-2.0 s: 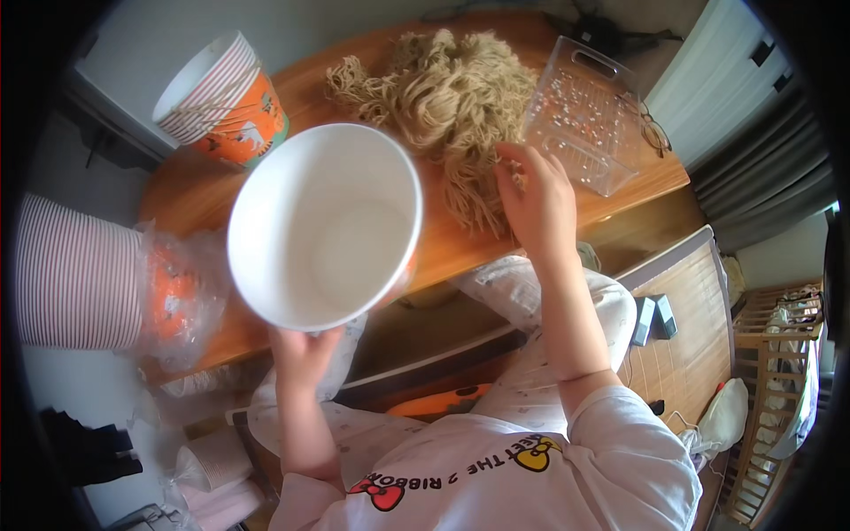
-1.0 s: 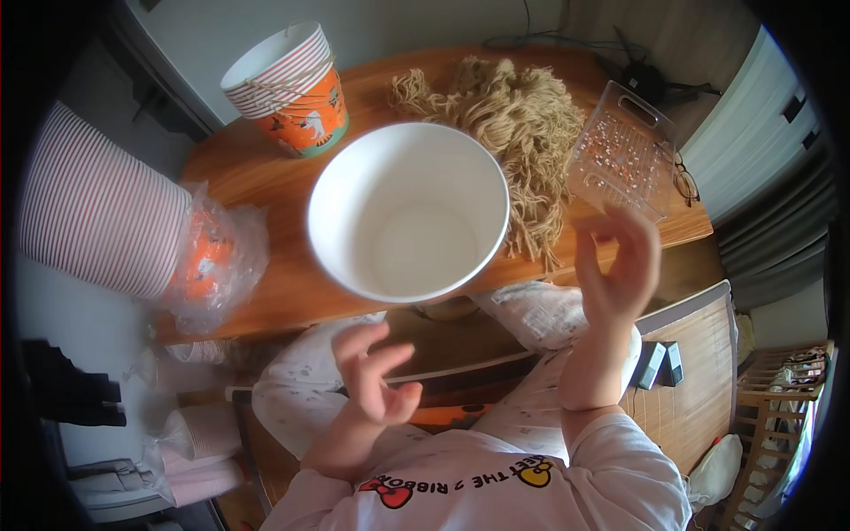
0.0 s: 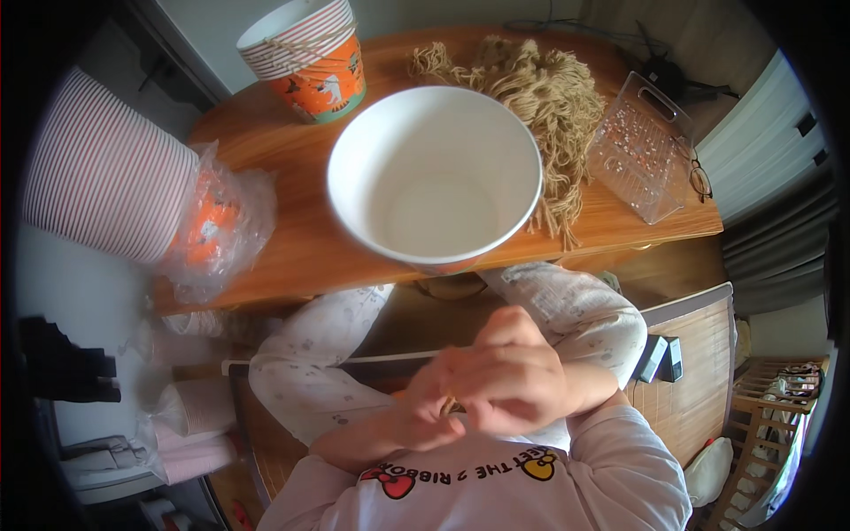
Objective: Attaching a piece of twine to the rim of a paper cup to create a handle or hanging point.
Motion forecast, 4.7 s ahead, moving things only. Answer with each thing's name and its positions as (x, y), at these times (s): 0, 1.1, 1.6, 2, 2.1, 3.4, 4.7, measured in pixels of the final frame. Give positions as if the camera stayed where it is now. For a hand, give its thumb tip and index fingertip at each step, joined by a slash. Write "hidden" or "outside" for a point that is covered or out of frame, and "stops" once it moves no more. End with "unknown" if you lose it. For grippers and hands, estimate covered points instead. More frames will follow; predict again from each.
orange paper bucket with white interior: (436, 178) (436, 178) (436, 178) (436, 178) (436, 178) (409, 188) (403, 188)
piece of tan twine: (452, 402) (447, 352) (460, 352) (469, 305) (466, 296) (425, 282) (415, 294)
left hand: (466, 430)/(479, 383) (439, 357)/(449, 358) (453, 359)/(456, 359) (444, 319)/(442, 327) (443, 309)/(442, 318) (395, 280)/(393, 288) (398, 308)/(410, 292)
right hand: (462, 398)/(462, 391) (452, 355)/(459, 263) (458, 374)/(477, 283) (521, 274)/(556, 221) (527, 254)/(517, 225) (469, 305)/(415, 248) (432, 332)/(453, 301)

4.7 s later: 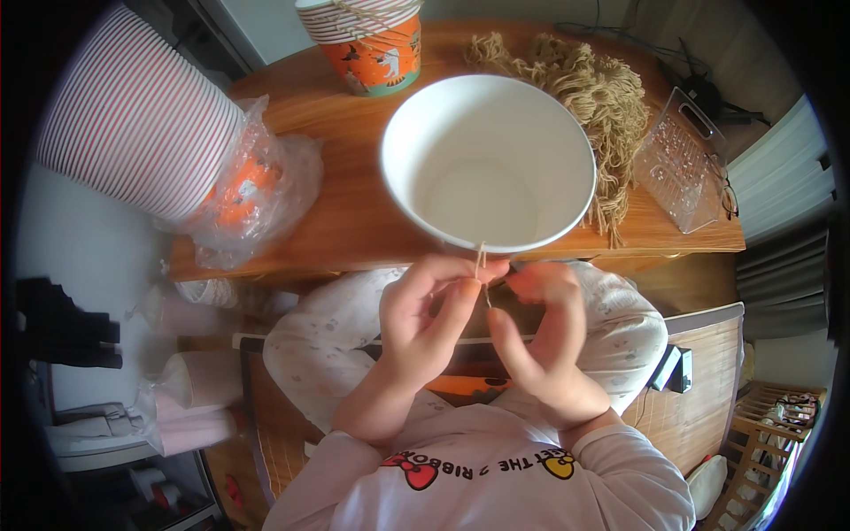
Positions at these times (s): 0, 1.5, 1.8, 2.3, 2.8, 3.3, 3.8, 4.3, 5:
piece of tan twine: (482, 272) (480, 281) (480, 281) (480, 270) (484, 271) (464, 273) (443, 254) (468, 258) (474, 258)
left hand: (467, 285)/(478, 270) (465, 288)/(463, 274) (476, 310)/(474, 294) (475, 293)/(473, 279) (477, 285)/(486, 275) (459, 287)/(461, 275) (437, 278)/(435, 279) (457, 282)/(448, 275) (454, 287)/(456, 271)
right hand: (491, 314)/(521, 282) (488, 316)/(500, 306) (486, 320)/(494, 311) (493, 313)/(500, 301) (501, 311)/(522, 298) (490, 316)/(504, 296) (459, 292)/(451, 268) (467, 291)/(491, 273) (471, 296)/(490, 268)

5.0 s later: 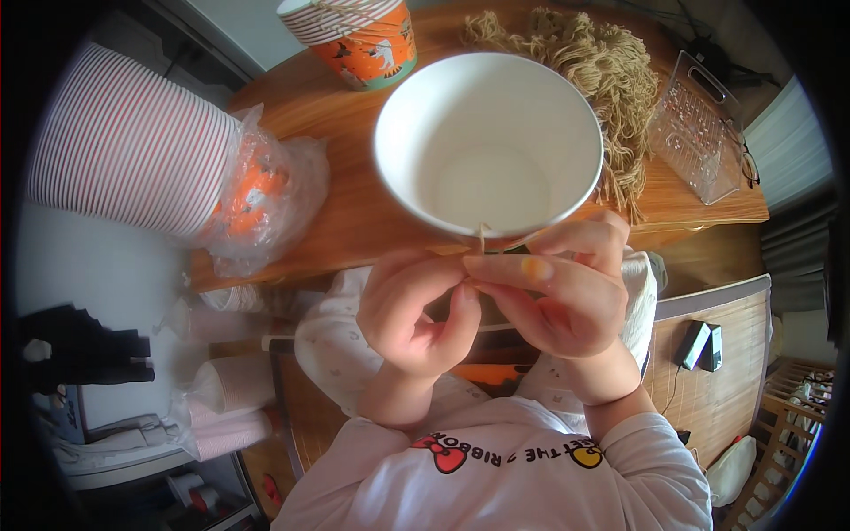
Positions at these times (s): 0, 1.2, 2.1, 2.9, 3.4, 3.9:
piece of tan twine: (482, 247) (479, 261) (489, 249) (484, 256) (483, 251) (472, 262)
left hand: (465, 278)/(465, 262) (452, 282)/(455, 268) (492, 261)/(491, 249) (485, 259)/(481, 256) (487, 258)/(484, 254) (475, 274)/(477, 268)
right hand: (482, 286)/(495, 258) (488, 278)/(512, 258) (501, 258)/(525, 245) (494, 269)/(517, 249) (497, 282)/(514, 263) (507, 292)/(497, 274)

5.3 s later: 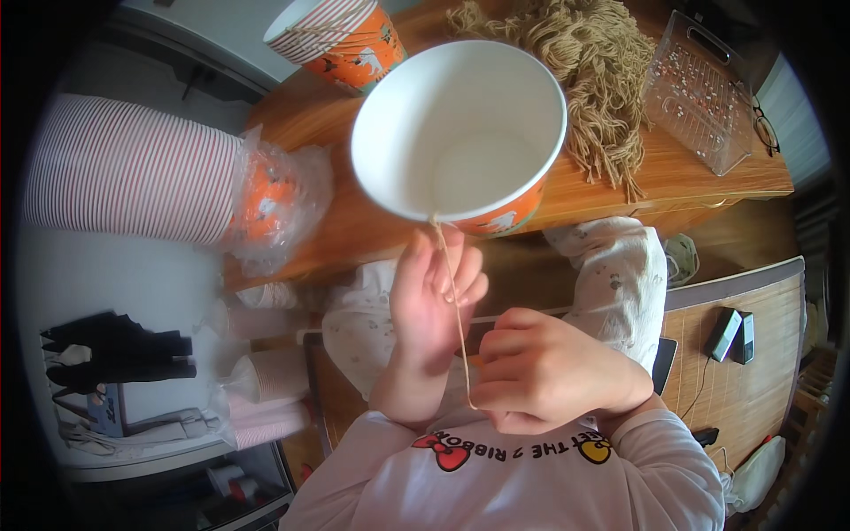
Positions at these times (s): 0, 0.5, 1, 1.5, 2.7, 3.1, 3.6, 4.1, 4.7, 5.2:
orange paper bucket with white interior: (460, 135) (475, 162) (517, 329) (519, 342) (500, 343) (486, 332) (473, 320) (397, 246) (476, 317) (502, 132)
piece of tan twine: (458, 312) (504, 380) (550, 354) (550, 361) hidden hidden (539, 335) (482, 246) (477, 267) (530, 158)
left hand: (425, 237)/(446, 253) (533, 246)/(348, 202) (403, 445)/(423, 305) (417, 434)/(419, 328) unknown
right hand: (491, 400)/(497, 397) (538, 508)/(540, 486) (613, 269)/(625, 214) (604, 266)/(596, 245) (589, 265)/(574, 255) (591, 255)/(584, 258) (745, 122)/(749, 140) (539, 342)/(526, 313) (657, 199)/(633, 243) (580, 302)/(577, 309)

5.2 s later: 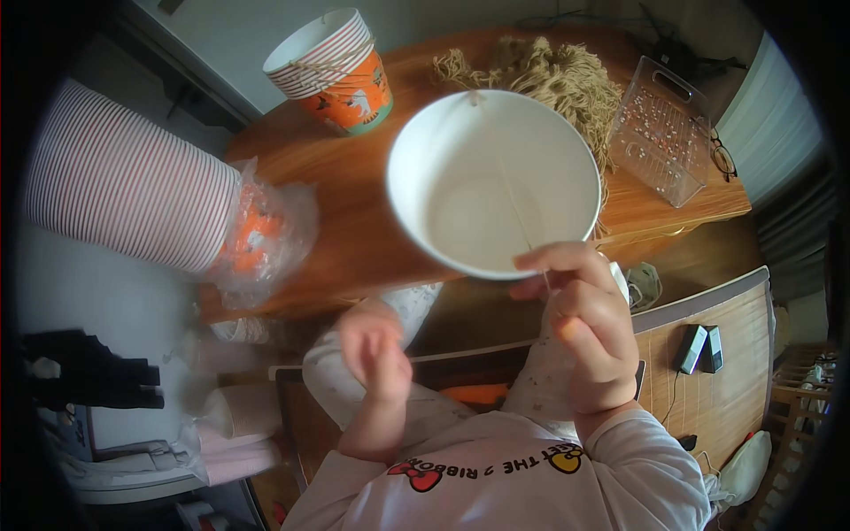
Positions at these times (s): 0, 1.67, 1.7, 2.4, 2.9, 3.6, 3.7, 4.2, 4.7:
orange paper bucket with white interior: (494, 185) (496, 167) stops
piece of tan twine: (515, 206) (553, 192) (552, 192) (557, 190) (556, 191) (533, 171) (533, 169) (545, 195) (546, 196)
left hand: (383, 327)/(382, 318) (509, 294)/(526, 307) (507, 292)/(525, 304) (508, 283)/(512, 286) (503, 256)/(506, 256) (498, 249)/(504, 245) (498, 248)/(502, 247) (475, 264)/(473, 251) (441, 254)/(451, 247)
right hand: (561, 324)/(555, 332) (540, 302)/(554, 253) (534, 298)/(542, 252) (548, 282)/(572, 245) (566, 258)/(581, 246) (553, 252)/(520, 199) (537, 248)/(495, 191) (531, 307)/(514, 257) (501, 323)/(483, 288)

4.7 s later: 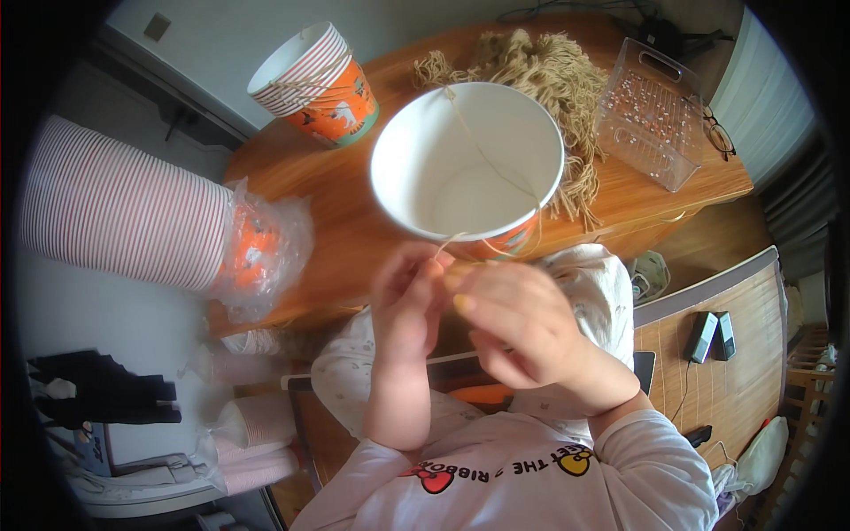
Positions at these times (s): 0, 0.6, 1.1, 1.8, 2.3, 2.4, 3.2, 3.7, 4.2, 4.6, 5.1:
orange paper bucket with white interior: (467, 167) (467, 167) (467, 167) (467, 167) (467, 167) (467, 167) (457, 181) stops
piece of tan twine: (523, 192) (543, 195) (534, 198) (543, 189) (541, 191) (541, 189) (517, 202) stops
left hand: (422, 260)/(433, 252) (461, 266)/(452, 258) (464, 265)/(451, 254) (460, 273)/(455, 255) (458, 277)/(448, 267) (455, 276)/(443, 270) (435, 280)/(424, 276) (436, 291)/(429, 285) (439, 289)/(434, 283) (442, 292)/(436, 285) (445, 286)/(442, 278)
right hand: (487, 326)/(458, 293) (499, 290)/(504, 273) (499, 296)/(495, 274) (492, 287)/(498, 269) (476, 293)/(479, 274) (475, 291)/(476, 273) (466, 298)/(459, 273) (464, 288)/(451, 260) (466, 292)/(468, 276) (462, 299)/(464, 283) (478, 296)/(472, 274)

